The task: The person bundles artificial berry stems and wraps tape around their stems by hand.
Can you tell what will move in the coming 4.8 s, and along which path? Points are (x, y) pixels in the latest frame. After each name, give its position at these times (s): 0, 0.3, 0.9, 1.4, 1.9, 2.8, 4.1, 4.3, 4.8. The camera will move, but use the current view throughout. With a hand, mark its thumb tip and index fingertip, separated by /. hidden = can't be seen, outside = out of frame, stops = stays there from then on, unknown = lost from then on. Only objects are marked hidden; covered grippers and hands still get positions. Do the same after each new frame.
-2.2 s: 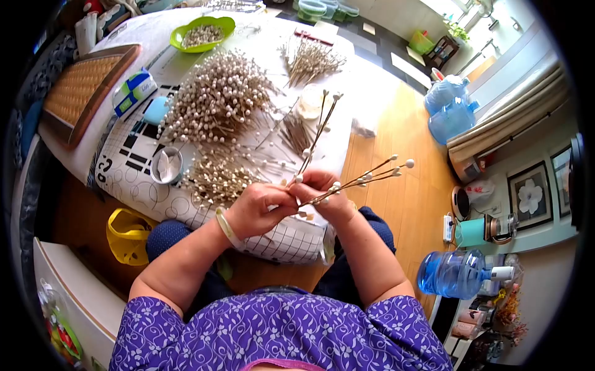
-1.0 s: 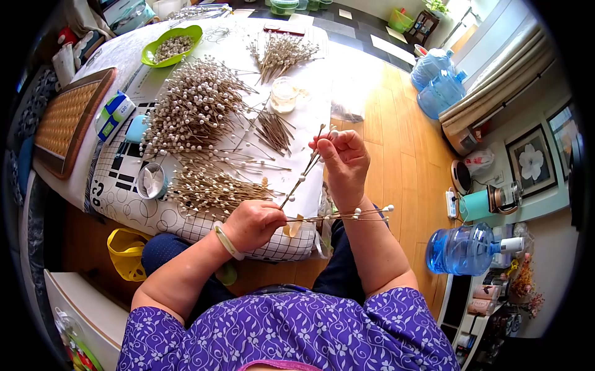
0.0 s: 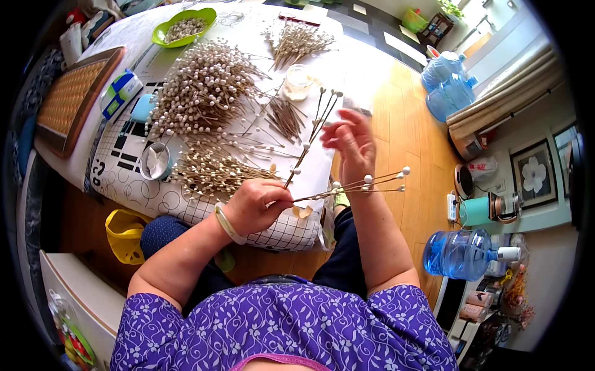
bunch of white artificial berry stems: (321, 172) (314, 158) (315, 147) (295, 123) (286, 126) (278, 117) (234, 85) (229, 85) (217, 89)
strip of tan floral tape: (301, 211) (298, 204) (297, 207) (280, 181) (278, 182) (270, 179) (234, 146) (233, 145) (225, 142)
left hand: (289, 204)/(288, 202) (285, 204)/(284, 201) (283, 204)/(281, 201) (264, 169)/(265, 168) (267, 169)/(272, 170) (262, 167)/(265, 162) (226, 139)/(228, 135) (226, 140)/(227, 135) (217, 138)/(221, 133)
right hand: (342, 130)/(337, 119) (288, 171)/(281, 166) (281, 174)/(282, 176) (294, 155)/(299, 158) (275, 163)/(280, 164) (270, 152)/(272, 157) (319, 70)/(319, 72) (306, 72)/(305, 73) (313, 65)/(313, 67)

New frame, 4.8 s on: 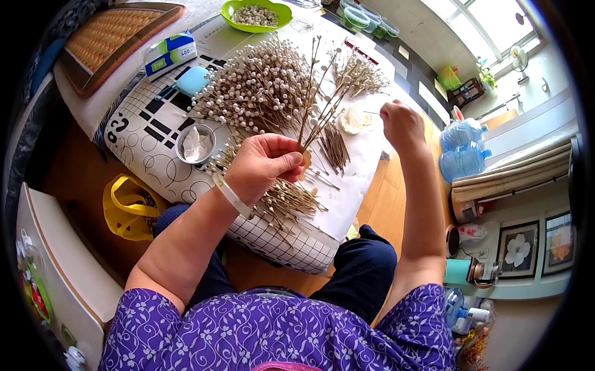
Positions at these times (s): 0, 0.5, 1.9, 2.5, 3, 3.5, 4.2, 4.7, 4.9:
bunch of white artificial berry stems: (316, 107) (318, 110) (323, 113) (325, 115) (332, 117) (343, 138) (349, 148) (350, 147) (352, 152)
strip of tan floral tape: (306, 161) (309, 158) (313, 159) (314, 161) (317, 167) (322, 185) (324, 193) (324, 196) (325, 199)
thin glue applicator stick: (372, 113) (326, 159) (327, 164) (330, 162) (374, 128) hidden hidden hidden hidden
left hand: (300, 155)/(303, 150) (303, 154)/(305, 149) (305, 159)/(310, 151) (308, 162)/(312, 153) (310, 164)/(314, 155) (314, 181)/(321, 174) (318, 189)/(324, 180) stops
right hand: (386, 113)/(385, 115) (344, 167)/(344, 168) (343, 173)/(344, 176) (349, 168)/(348, 169) (384, 130)/(385, 131) (358, 154)/(351, 149) (345, 159)/(343, 161) (349, 160)/(345, 165) (350, 156)/(346, 164)

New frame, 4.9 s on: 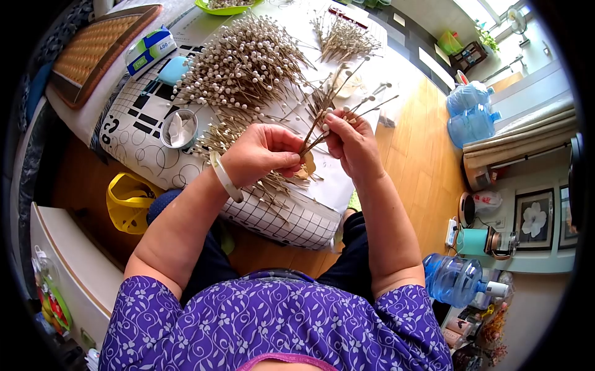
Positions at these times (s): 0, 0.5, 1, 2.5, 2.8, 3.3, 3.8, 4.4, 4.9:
bunch of white artificial berry stems: (332, 109) (336, 113) (339, 111) (348, 112) (347, 112) (358, 107) (342, 107) (340, 97) (336, 99)
strip of tan floral tape: (308, 164) (306, 164) (308, 164) (300, 157) (297, 153) (303, 155) (297, 153) (290, 128) hidden
left hand: (298, 157)/(305, 148) (297, 157)/(305, 148) (296, 155)/(303, 147) (282, 139)/(290, 132) (282, 132)/(286, 128) (289, 137)/(291, 136) (283, 133)/(287, 131) (280, 123)/(283, 122) (286, 130)/(291, 124)
right hand: (331, 115)/(327, 124) (338, 123)/(330, 128) (335, 120)/(330, 122) (320, 118)/(317, 120) (310, 130)/(307, 119) (310, 130)/(308, 124) (300, 129)/(295, 117) (292, 130)/(288, 130) (302, 125)/(296, 131)

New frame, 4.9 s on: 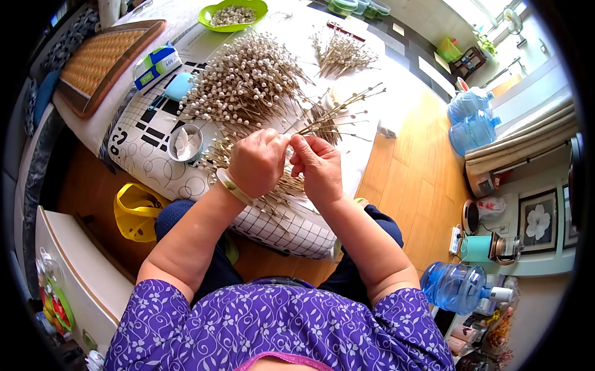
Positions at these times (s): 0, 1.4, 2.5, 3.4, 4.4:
bunch of white artificial berry stems: (330, 115) (329, 108) (333, 112) (326, 107) (289, 131)
left hand: (284, 146)/(288, 140) (300, 155)/(302, 162) (301, 160)/(300, 166) (302, 164)/(301, 166) (280, 131)/(276, 127)
right hand: (299, 140)/(293, 146) (305, 144)/(305, 153) (305, 149)/(304, 156) (306, 150)/(303, 156) (288, 172)/(291, 176)

